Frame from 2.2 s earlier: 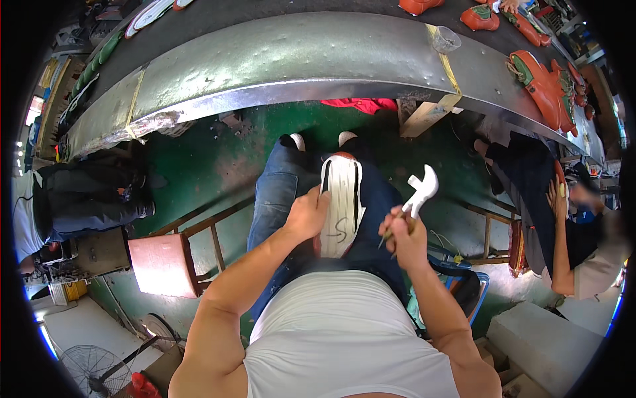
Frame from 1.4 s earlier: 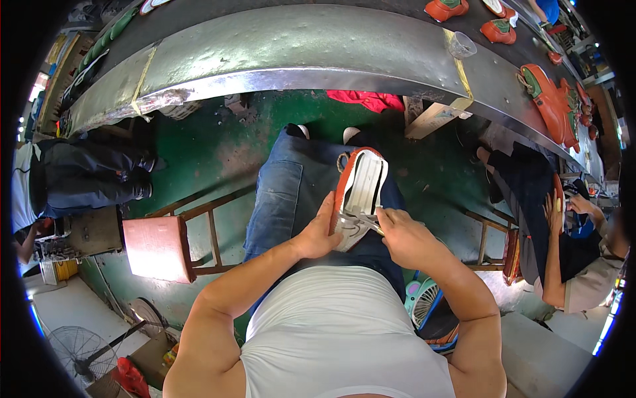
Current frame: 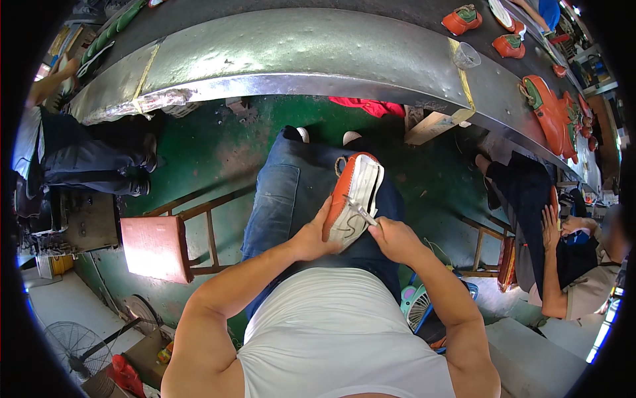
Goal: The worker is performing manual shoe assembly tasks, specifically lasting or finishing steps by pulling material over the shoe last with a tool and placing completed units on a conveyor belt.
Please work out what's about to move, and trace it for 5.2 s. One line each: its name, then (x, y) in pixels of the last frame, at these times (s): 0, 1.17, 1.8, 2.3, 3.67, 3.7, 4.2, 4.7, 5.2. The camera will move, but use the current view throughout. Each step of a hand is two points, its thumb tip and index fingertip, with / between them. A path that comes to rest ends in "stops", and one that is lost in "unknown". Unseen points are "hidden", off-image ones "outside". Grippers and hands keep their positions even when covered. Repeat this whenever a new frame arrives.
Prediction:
orange shoe on a green last: (353, 201) (356, 209) (347, 205) (349, 206) (353, 207) (352, 208) (347, 202) (350, 112) (357, 98)
metal lasting pliers: (365, 214) (373, 217) (362, 207) (385, 207) (364, 249) (365, 250) (380, 198) (364, 249) (372, 248)
left hand: (341, 238)/(328, 201) (340, 209)/(338, 201) (341, 199)/(336, 180) (345, 204)/(354, 183) (340, 225)/(332, 197) (337, 232)/(327, 199) (337, 227)/(324, 193) (313, 100)/(367, 108) (316, 81)/(364, 90)
right hand: (370, 230)/(377, 227) (386, 238)/(391, 230) (373, 222)/(375, 211) (386, 220)/(379, 227) (373, 262)/(375, 267) (374, 261)/(376, 270) (386, 202)/(380, 218) (375, 257)/(384, 237) (358, 166)/(396, 101)

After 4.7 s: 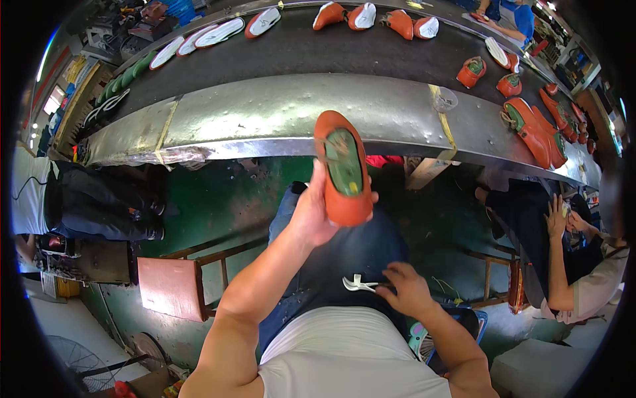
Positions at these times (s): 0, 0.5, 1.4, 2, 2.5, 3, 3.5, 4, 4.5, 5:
orange shoe on a green last: (343, 169) (347, 158) (344, 143) (320, 46) (355, 48) stops
orange shoe on a green last: (263, 22) (263, 22) (263, 22) (263, 22) (263, 22) (263, 22) (263, 22) (263, 22) (263, 22) outside
metal lasting pliers: (368, 287) (374, 284) (374, 284) (372, 283) (403, 256) (430, 246) (417, 309) (408, 190) (387, 114) (387, 110)
left hand: (314, 161)/(359, 164) (316, 145)/(356, 149) (347, 177)/(318, 133) (311, 45)/(309, 43) (262, 197)/(262, 196) (243, 226)/(240, 221) (246, 289)/(232, 274) (256, 176)/(255, 166) (267, 52)/(259, 50) (276, 33)/(276, 38)
right hand: (379, 293)/(386, 275) (353, 212)/(376, 157) (318, 208)/(354, 150) (381, 307)/(383, 286) (392, 264)/(397, 270) (419, 262)/(426, 258) (418, 315)/(426, 311) (413, 204)/(427, 182) (388, 137)/(395, 128) (393, 139)/(395, 120)

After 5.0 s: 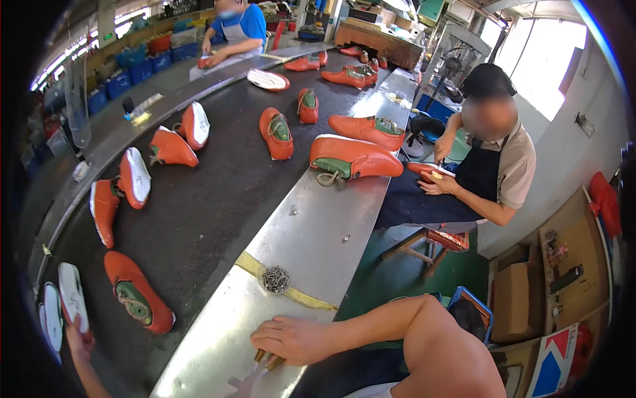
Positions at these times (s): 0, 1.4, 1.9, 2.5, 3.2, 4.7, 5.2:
orange shoe on a green last: (73, 298) outside outside outside outside outside outside
metal lasting pliers: (256, 372) (368, 359) outside outside outside outside outside
left hand: (73, 314)/(78, 315) (380, 380)/(358, 374) outside outside outside outside outside
right hand: (279, 358)/(259, 346) (374, 365)/(368, 362) outside outside outside outside outside

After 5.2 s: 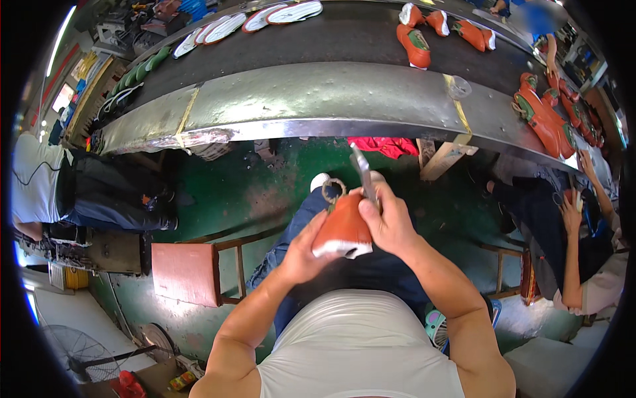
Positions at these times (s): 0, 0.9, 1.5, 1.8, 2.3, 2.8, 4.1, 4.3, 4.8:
orange shoe on a green last: (344, 227) (378, 236) (376, 233) (377, 232) (380, 233) (380, 234) (380, 233) (372, 234) (368, 231)
metal lasting pliers: (365, 177) (416, 251) (382, 253) (392, 234) (401, 219) (389, 237) (400, 237) (392, 230) (385, 242)
left hand: (339, 253)/(325, 211) (371, 259)/(365, 221) (354, 220)/(363, 222) (363, 225)/(364, 214) (378, 236)/(385, 215) (368, 245)/(360, 227) (374, 231)/(365, 236) (361, 213)/(367, 212) (374, 216)/(368, 209)
right hand: (361, 203)/(362, 194) (419, 272)/(415, 258) (392, 272)/(392, 260) (402, 252)/(402, 236) (404, 231)/(406, 228) (400, 247)/(400, 249) (406, 251)/(405, 254) (402, 245)/(407, 242) (383, 260)/(382, 259)

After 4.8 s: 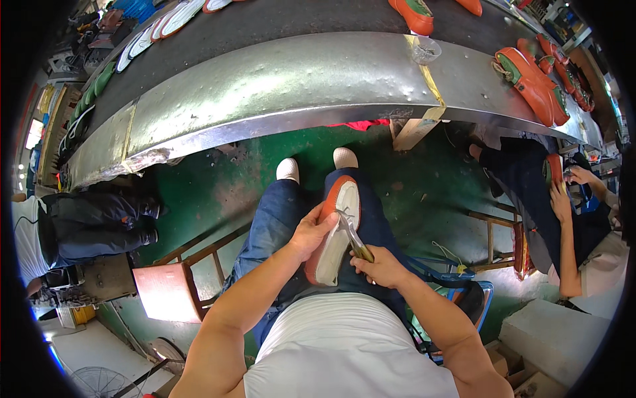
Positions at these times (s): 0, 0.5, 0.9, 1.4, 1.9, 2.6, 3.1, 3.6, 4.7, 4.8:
orange shoe on a green last: (335, 229) (336, 234) (339, 232) (338, 234) (338, 235) (347, 229) (344, 231) (322, 220) (300, 171) (300, 180)
metal lasting pliers: (356, 240) (356, 238) (381, 224) (378, 249) (358, 270) (369, 268) (364, 215) (390, 245) (365, 265) (365, 265)
left hand: (337, 214)/(334, 202) (340, 216)/(339, 207) (349, 216)/(338, 208) (352, 220)/(343, 211) (348, 224)/(337, 214) (342, 243)/(322, 212) (342, 252)/(321, 222) (306, 249)/(307, 211) (283, 196)/(264, 163) (287, 205)/(264, 171)
right hand: (354, 261)/(355, 258) (354, 261)/(349, 261) (382, 240)/(382, 251) (386, 266)/(384, 259) (371, 283)/(374, 271) (381, 283)/(383, 276) (369, 232)/(374, 244) (387, 259)/(384, 264) (326, 172)/(317, 145) (325, 186)/(318, 154)

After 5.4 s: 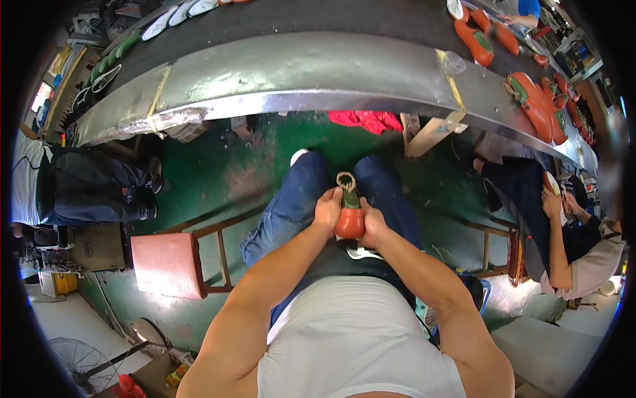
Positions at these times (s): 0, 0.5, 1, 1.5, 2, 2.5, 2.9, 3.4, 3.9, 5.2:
orange shoe on a green last: (349, 211) (348, 203) (357, 185) (404, 17) (411, 20) stops
metal lasting pliers: (366, 255) (366, 255) (366, 255) (366, 255) (366, 255) (378, 249) (384, 243) (396, 252) (392, 252) (389, 247)
left hand: (338, 186)/(344, 188) (322, 182)/(334, 178) (318, 149)/(322, 145) (268, 71)/(254, 64) (268, 69)/(255, 64) (272, 213)/(254, 206) (260, 246)/(248, 248) (289, 291)/(285, 288) (299, 290)/(298, 284) (267, 236)/(244, 224)
right hand: (362, 196)/(347, 205) (361, 255)/(356, 200) (359, 226)/(363, 193) (420, 8)/(410, 16) (392, 56)/(398, 49) (391, 274)/(397, 251) (400, 267)/(398, 243) (409, 276)/(407, 255) (394, 289)/(391, 278) (411, 273)/(403, 250)

